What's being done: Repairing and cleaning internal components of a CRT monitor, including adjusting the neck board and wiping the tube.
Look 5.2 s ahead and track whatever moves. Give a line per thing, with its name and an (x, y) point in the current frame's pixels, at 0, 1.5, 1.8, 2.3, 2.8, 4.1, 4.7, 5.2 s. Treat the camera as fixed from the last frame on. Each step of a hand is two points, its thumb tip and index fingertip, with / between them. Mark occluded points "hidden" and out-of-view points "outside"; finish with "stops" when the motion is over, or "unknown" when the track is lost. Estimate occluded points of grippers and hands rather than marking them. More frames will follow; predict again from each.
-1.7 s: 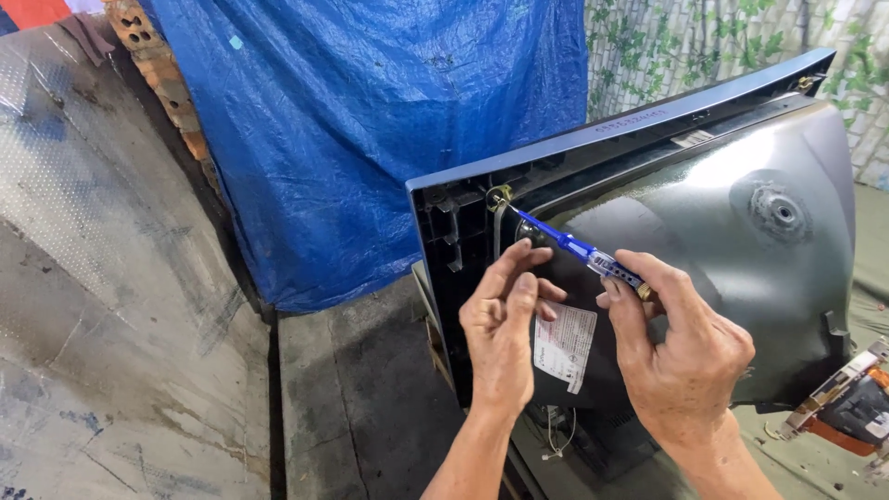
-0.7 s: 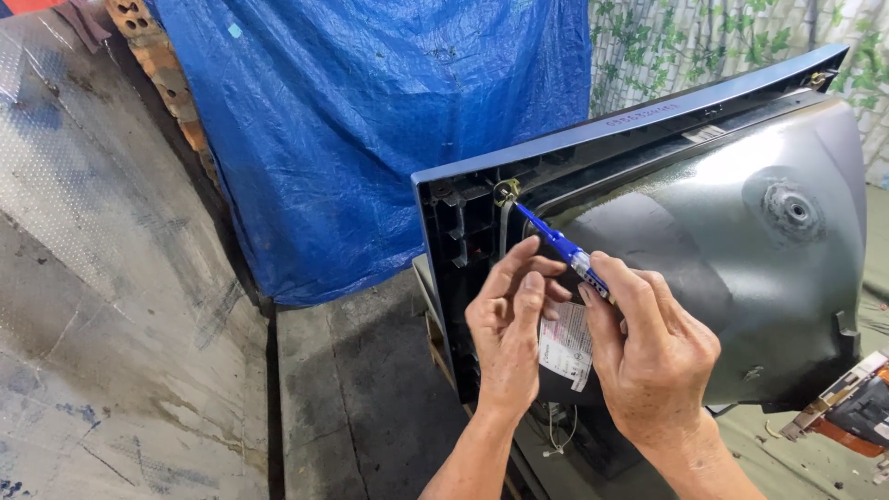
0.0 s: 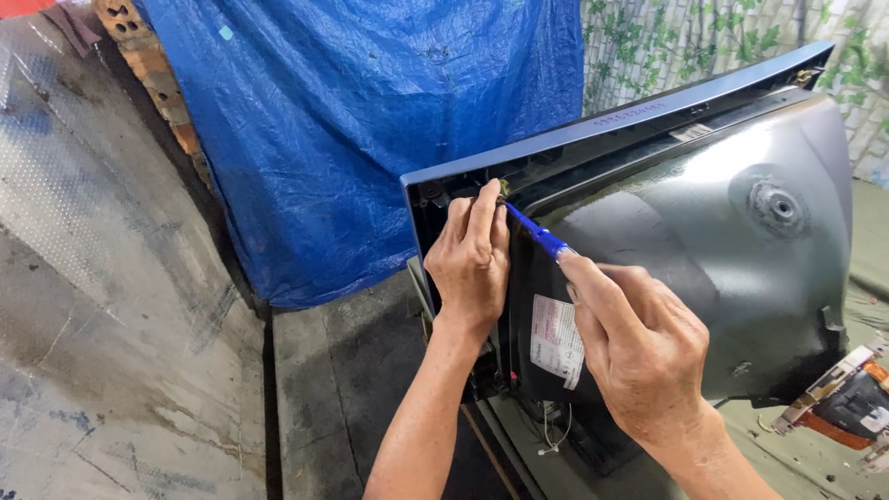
blue screwdriver: (546, 240) (570, 253) (568, 239) (570, 239) (562, 230) (575, 256) (567, 253) (568, 259)
left hand: (495, 204)/(498, 184) (494, 200)/(505, 197) (494, 200)/(505, 196) (496, 199)/(504, 196) (518, 237)/(523, 234) (579, 259)/(569, 237) (566, 253)/(561, 229) (560, 254)/(562, 242)
right hand: (580, 275)/(572, 258) (592, 285)/(601, 256) (610, 270)/(591, 255) (605, 258)/(596, 240) (604, 247)/(588, 240) (587, 271)/(610, 264) (583, 259)/(599, 260) (570, 269)/(589, 265)

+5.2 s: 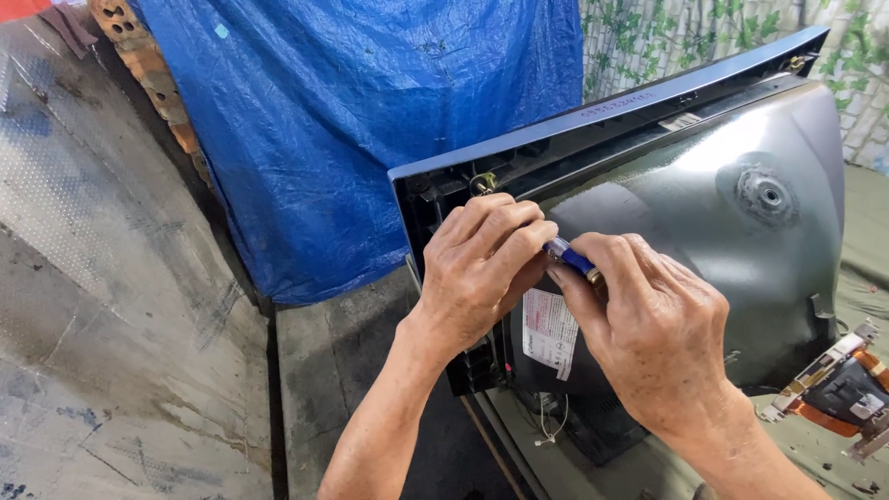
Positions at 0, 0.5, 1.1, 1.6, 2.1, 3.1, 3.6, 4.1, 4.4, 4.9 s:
blue screwdriver: (556, 246) (552, 245) (546, 251) (545, 248) (543, 249) (539, 256) (543, 253) stops
left hand: (547, 241)/(549, 229) (544, 239)/(548, 228) (542, 243)/(540, 230) (545, 246)/(543, 223) (545, 246)/(538, 228) (543, 247)/(540, 232) (541, 245)/(540, 232) (533, 241)/(527, 233) (537, 240)/(537, 220) (536, 238)/(538, 224)
right hand: (559, 256)/(578, 252) (557, 260)/(588, 259) (560, 261)/(579, 262) (566, 264)/(579, 259) (568, 265)/(577, 259) (555, 255)/(552, 250) (554, 266)/(579, 265) (547, 274)/(565, 251) (562, 253)/(564, 258) (560, 261)/(570, 254)

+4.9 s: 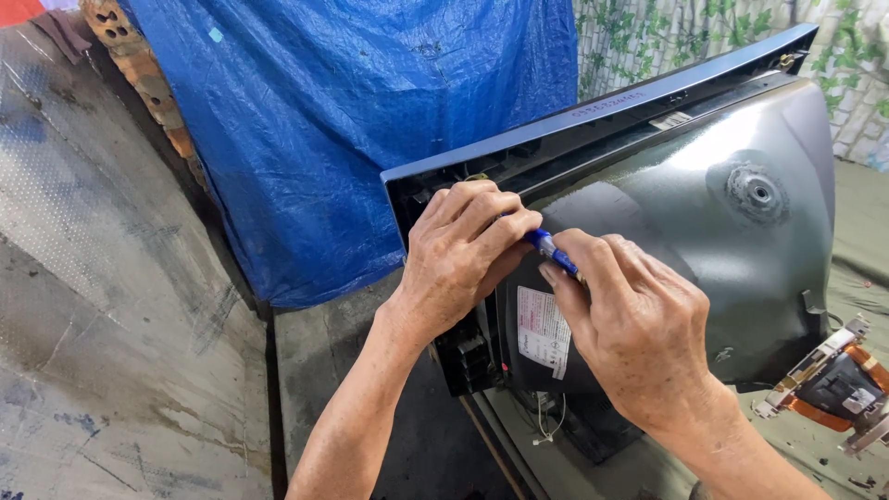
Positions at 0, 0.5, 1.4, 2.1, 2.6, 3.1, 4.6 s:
left hand: (531, 232)/(534, 218) (503, 215)/(504, 198) (518, 216)/(521, 205) (513, 210)/(514, 203) (515, 209)/(515, 205) (490, 206)/(491, 193) (483, 188)/(487, 180)
right hand: (555, 254)/(566, 246) (576, 242)/(557, 238) (557, 267)/(544, 245) (580, 258)/(581, 254) (580, 259)/(581, 251) (591, 250)/(576, 243) (600, 262)/(578, 242)

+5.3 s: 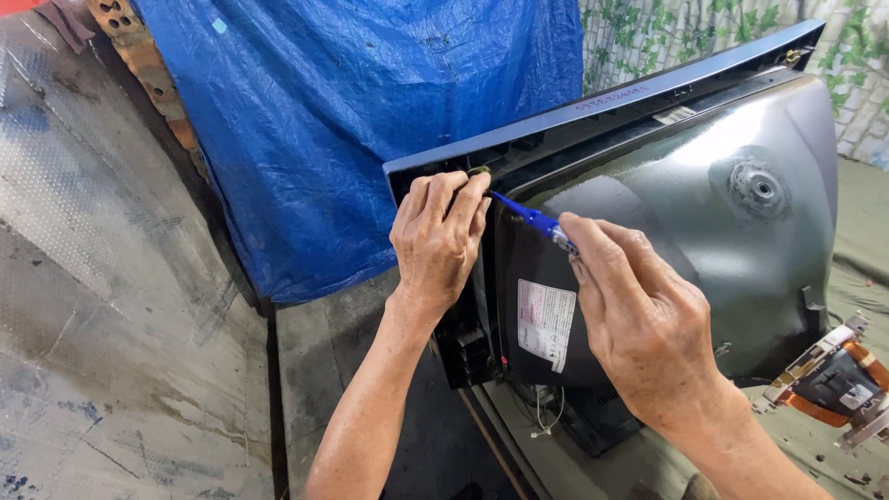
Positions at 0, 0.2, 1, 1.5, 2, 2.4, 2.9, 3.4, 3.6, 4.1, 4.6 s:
blue screwdriver: (542, 224) (541, 227) (546, 219) (539, 219) (541, 221) (551, 232) (560, 223) (565, 236) (557, 233) (549, 234) (539, 233)
right hand: (582, 257)/(569, 219) (579, 259)/(567, 232) (588, 246)/(576, 221) (581, 254)/(564, 223) (589, 241)/(569, 223) (574, 246)/(581, 231) (601, 248)/(594, 226) (595, 258)/(600, 236) (584, 256)/(589, 233) (567, 252)/(577, 227) (560, 265)/(564, 242)

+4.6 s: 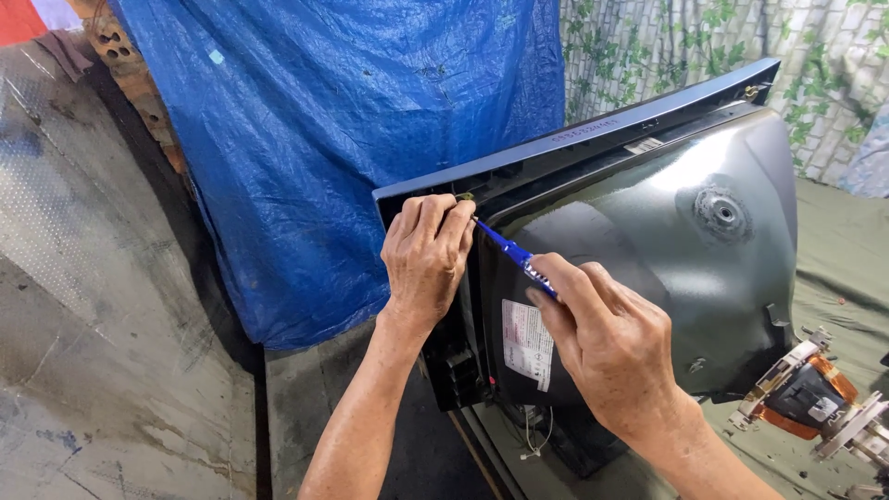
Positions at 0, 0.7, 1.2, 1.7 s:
blue screwdriver: (517, 256) (528, 251) (527, 243) (527, 231)
right hand: (537, 285)/(540, 264) (552, 277)/(555, 243) (565, 263)/(555, 248) (583, 258)/(553, 239)

